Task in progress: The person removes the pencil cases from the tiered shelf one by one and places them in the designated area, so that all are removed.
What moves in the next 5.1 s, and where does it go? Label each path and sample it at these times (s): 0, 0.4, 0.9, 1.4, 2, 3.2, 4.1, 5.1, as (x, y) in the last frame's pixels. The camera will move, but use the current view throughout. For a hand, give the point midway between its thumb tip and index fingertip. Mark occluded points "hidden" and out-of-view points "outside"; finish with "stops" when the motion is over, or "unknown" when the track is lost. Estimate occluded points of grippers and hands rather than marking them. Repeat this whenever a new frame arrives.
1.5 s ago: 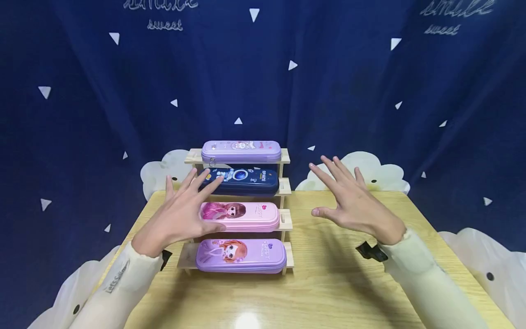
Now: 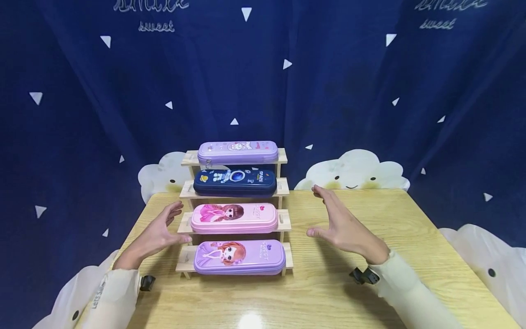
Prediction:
purple pencil case with red-haired girl: (240, 256) (240, 256) (240, 256) (240, 256) (239, 257) (234, 264) (252, 240) (291, 179)
right hand: (311, 208) (302, 223) (286, 245) (275, 252) (265, 257) (259, 264) (281, 241) (319, 183)

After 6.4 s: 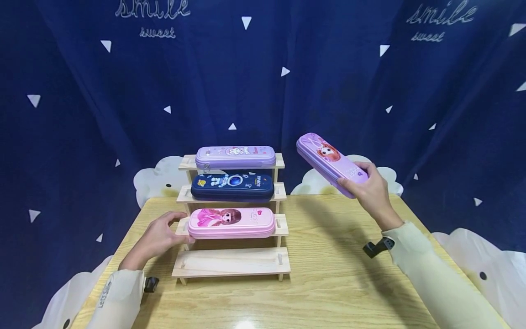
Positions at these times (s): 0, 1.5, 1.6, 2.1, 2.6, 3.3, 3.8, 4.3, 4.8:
purple pencil case with red-haired girl: (331, 164) (314, 206) (313, 209) (309, 216) (308, 216) (304, 221) stops
right hand: (349, 172) (327, 213) (325, 215) (320, 223) (322, 225) (315, 235) (327, 216) (336, 182) (318, 161)

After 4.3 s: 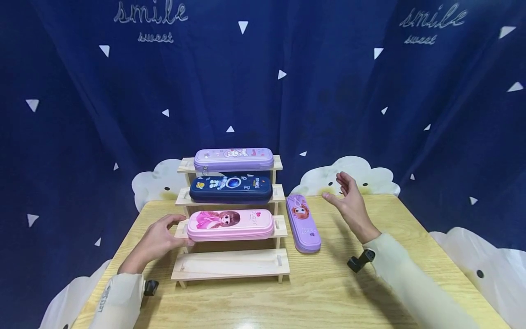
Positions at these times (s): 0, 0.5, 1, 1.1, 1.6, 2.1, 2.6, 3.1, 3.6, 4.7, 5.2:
pink pencil case with girl picture: (231, 225) (231, 225) (231, 225) (231, 225) (231, 225) (231, 225) (231, 230) (231, 230) (230, 230) (243, 222) (265, 192)
right hand: (334, 183) (316, 162) (290, 162) (285, 164) (260, 205) (258, 219) (257, 224) (254, 227) (253, 229) (268, 221) (290, 196)

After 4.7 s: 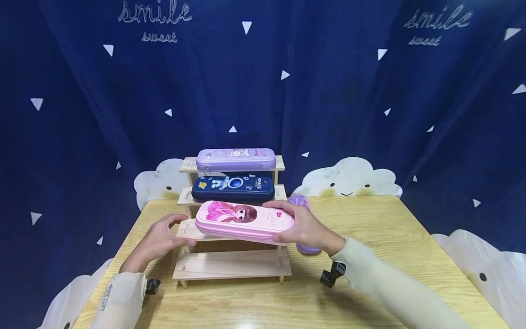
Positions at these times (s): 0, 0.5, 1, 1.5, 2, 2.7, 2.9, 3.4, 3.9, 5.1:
pink pencil case with girl picture: (245, 222) (267, 193) (288, 177) (317, 158) (339, 158) (337, 195) (334, 204) (331, 215) (330, 220) (331, 222)
right hand: (270, 222) (292, 197) (312, 181) (338, 163) (357, 165) (350, 201) (346, 210) (341, 219) (336, 224) (346, 211)

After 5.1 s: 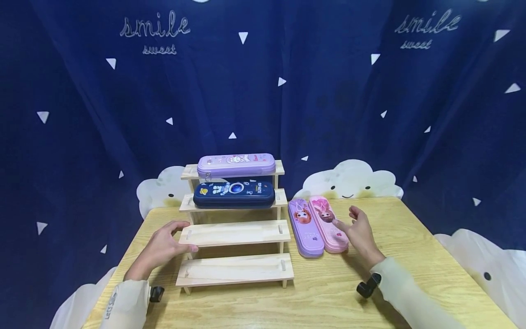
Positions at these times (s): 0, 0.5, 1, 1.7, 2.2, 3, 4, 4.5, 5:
navy astronaut pencil case: (234, 194) (234, 194) (234, 194) (234, 194) (234, 194) (233, 197) (231, 199) (237, 196) (248, 200)
right hand: (346, 213) (364, 168) (351, 140) (285, 162) (267, 184) (259, 193) (252, 198) (258, 197) (271, 198)

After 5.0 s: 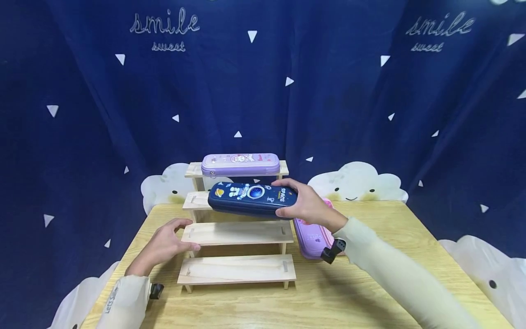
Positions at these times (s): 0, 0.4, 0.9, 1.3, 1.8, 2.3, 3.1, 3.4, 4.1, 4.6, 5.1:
navy astronaut pencil case: (252, 199) (271, 182) (294, 157) (319, 146) (356, 147) (374, 163) (375, 200) (368, 211) (359, 219) (354, 221) (353, 222)
right hand: (276, 198) (297, 183) (317, 160) (341, 151) (376, 152) (392, 168) (390, 204) (385, 214) (374, 223) (366, 229) (365, 229)

